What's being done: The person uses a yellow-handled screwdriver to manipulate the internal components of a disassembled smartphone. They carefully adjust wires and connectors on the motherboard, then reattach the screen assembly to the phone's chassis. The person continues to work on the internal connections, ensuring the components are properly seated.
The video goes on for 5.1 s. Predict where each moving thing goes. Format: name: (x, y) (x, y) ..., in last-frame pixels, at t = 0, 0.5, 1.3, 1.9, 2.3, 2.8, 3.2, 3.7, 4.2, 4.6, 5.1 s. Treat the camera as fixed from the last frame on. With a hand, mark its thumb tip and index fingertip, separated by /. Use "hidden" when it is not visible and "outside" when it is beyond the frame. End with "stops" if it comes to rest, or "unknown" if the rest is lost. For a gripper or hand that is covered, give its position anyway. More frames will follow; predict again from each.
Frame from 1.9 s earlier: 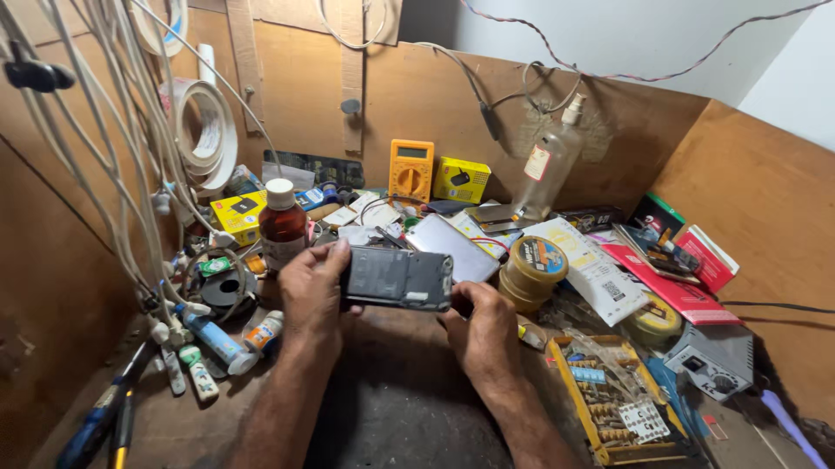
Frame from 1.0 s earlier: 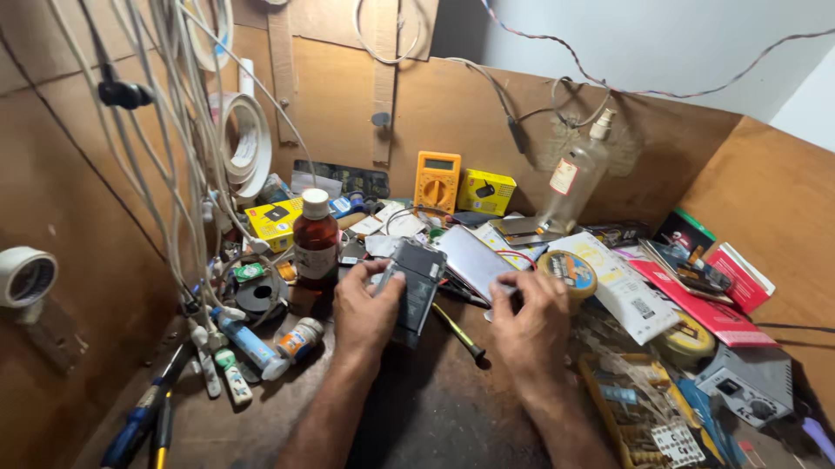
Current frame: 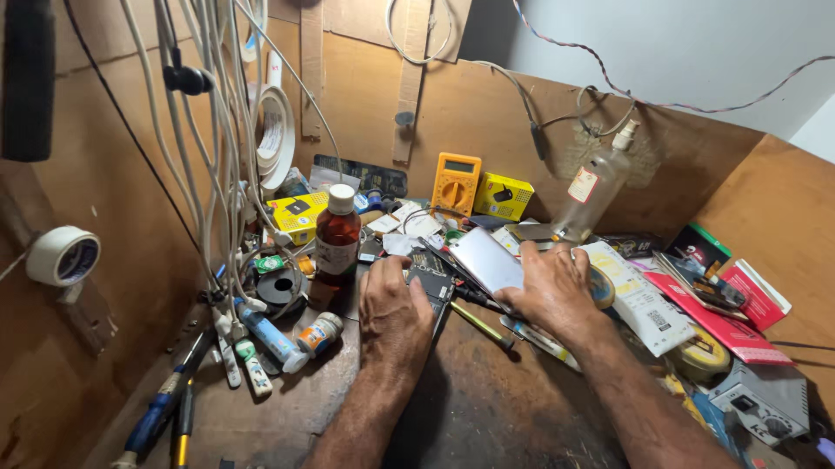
black smartphone chassis: (433, 292) (436, 301) (418, 352) stops
silver phone back cover: (489, 263) (488, 263) (443, 297) (443, 301) (441, 295) (446, 301) (450, 312) (457, 329) (465, 330) (456, 312) (458, 314)
left hand: (413, 280)/(406, 265) (416, 273)/(416, 263) (420, 289)/(403, 264) (421, 285)/(400, 265) (413, 287)/(398, 260) (418, 288)/(407, 262) (418, 291)/(415, 269) (432, 299)/(427, 273) (434, 299)/(429, 274) (424, 294)/(421, 273) (421, 281)/(414, 269)
right hand: (498, 298)/(526, 261) (504, 281)/(517, 266) (457, 346)/(459, 324) (456, 339)/(461, 325) (483, 303)/(504, 292) (484, 306)/(491, 302) (475, 314)/(478, 306) (451, 327)/(455, 315) (471, 309)/(475, 312) (482, 299)/(481, 291) (478, 299)/(479, 298)

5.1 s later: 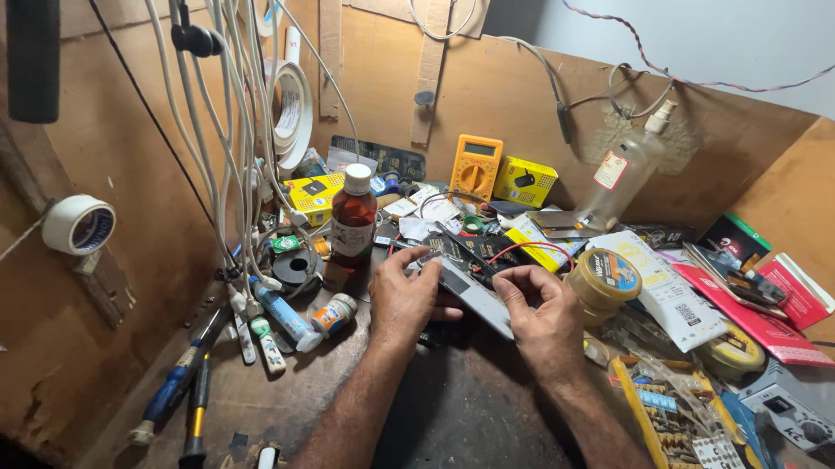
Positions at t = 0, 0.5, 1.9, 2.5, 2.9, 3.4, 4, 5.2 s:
left hand: (438, 261)/(431, 249) (429, 263)/(431, 261) (434, 269)/(435, 257) (434, 271)/(436, 259) (437, 277)/(435, 262) (442, 278)/(439, 264) (446, 278)/(448, 269) (448, 277)/(448, 269)
right hand: (497, 281)/(498, 281) (501, 282)/(500, 270) (499, 275)/(497, 275) (474, 282)/(481, 278) (477, 277)/(487, 279) (473, 274)/(484, 277) (477, 277)/(485, 277) (471, 271)/(478, 270)

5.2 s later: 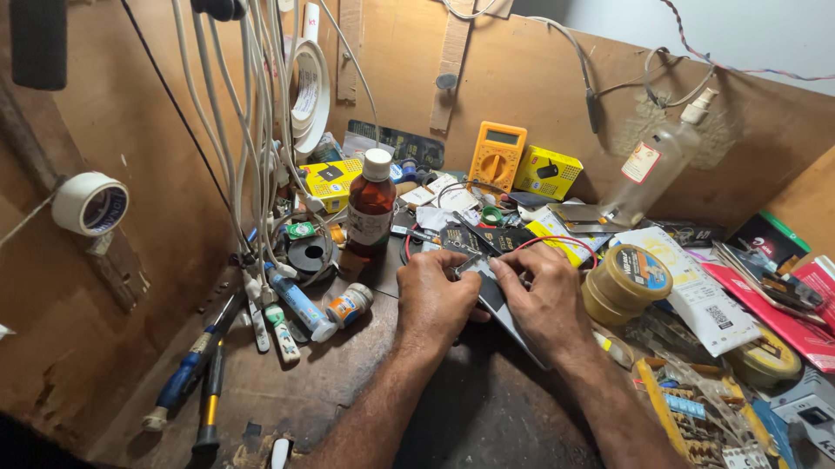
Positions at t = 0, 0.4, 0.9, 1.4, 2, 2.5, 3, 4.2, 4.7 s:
silver phone back cover: (497, 304) (495, 303) (507, 307) (503, 291) (494, 308) (494, 311) (493, 311) (494, 319) (488, 322)
left hand: (471, 270)/(470, 261) (470, 272)/(470, 260) (468, 269)/(465, 253) (460, 261)/(458, 243) (470, 263)/(462, 260) (471, 265)/(463, 263) (469, 264)/(461, 265) stops
right hand: (495, 264)/(501, 263) (493, 264)/(501, 267) (512, 253)/(515, 255) (521, 274)/(523, 281) (509, 281)/(506, 279) (501, 281)/(494, 266) (499, 283)/(492, 270) (492, 277)/(493, 273) (490, 279)/(494, 276)

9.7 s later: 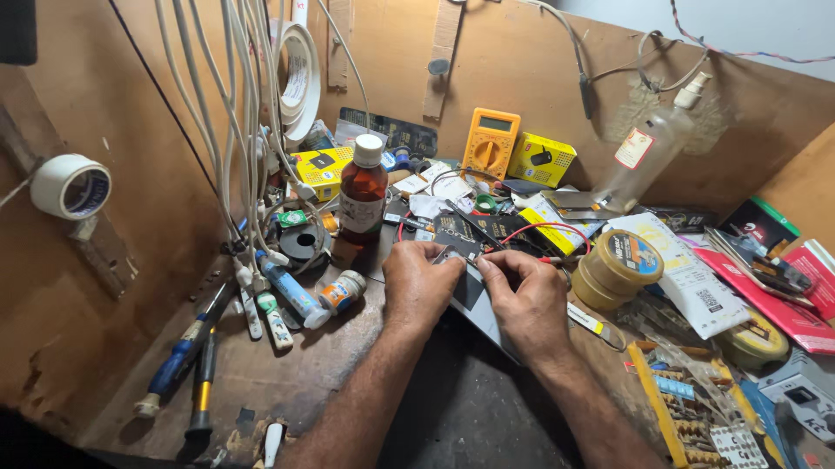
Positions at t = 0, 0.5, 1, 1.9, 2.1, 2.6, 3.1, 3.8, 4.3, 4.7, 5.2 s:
right hand: (482, 263)/(484, 264) (469, 260)/(478, 259) (500, 251)/(491, 253) (491, 268)/(489, 257) (476, 280)/(480, 271) (493, 263)/(494, 265) (497, 266)/(491, 261) (489, 265)/(492, 270) (474, 268)/(482, 265) stops

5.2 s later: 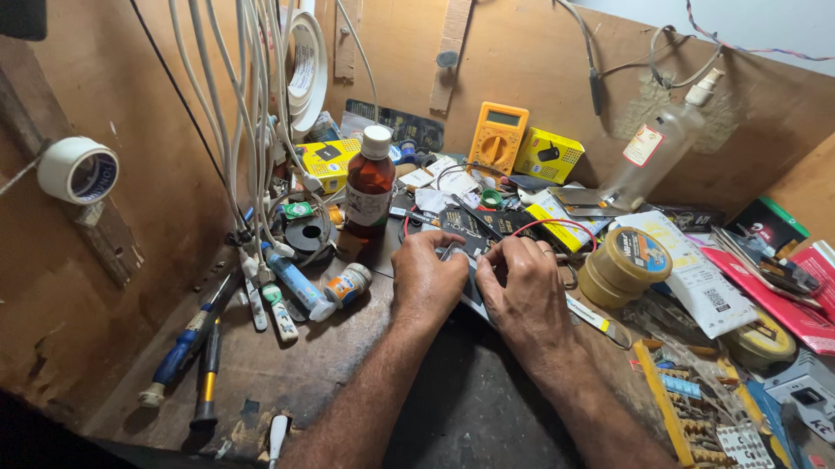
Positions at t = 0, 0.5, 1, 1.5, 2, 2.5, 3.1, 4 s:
silver phone back cover: (472, 292) (474, 292) (479, 295) (482, 299) (487, 299) (502, 296) (509, 251) (525, 235)
left hand: (456, 256)/(460, 243) (461, 256)/(462, 242) (464, 255)/(461, 245) (466, 255)/(463, 244) (468, 255)/(458, 243) (469, 259)/(467, 243) (471, 208)/(463, 200) (432, 190)/(429, 189)
right hand: (481, 260)/(496, 261) (482, 260)/(491, 261) (484, 256)/(493, 258) (483, 263)/(492, 260) (485, 260)/(494, 260) (531, 238)/(528, 251) (575, 226)/(533, 232) (570, 229)/(512, 221)

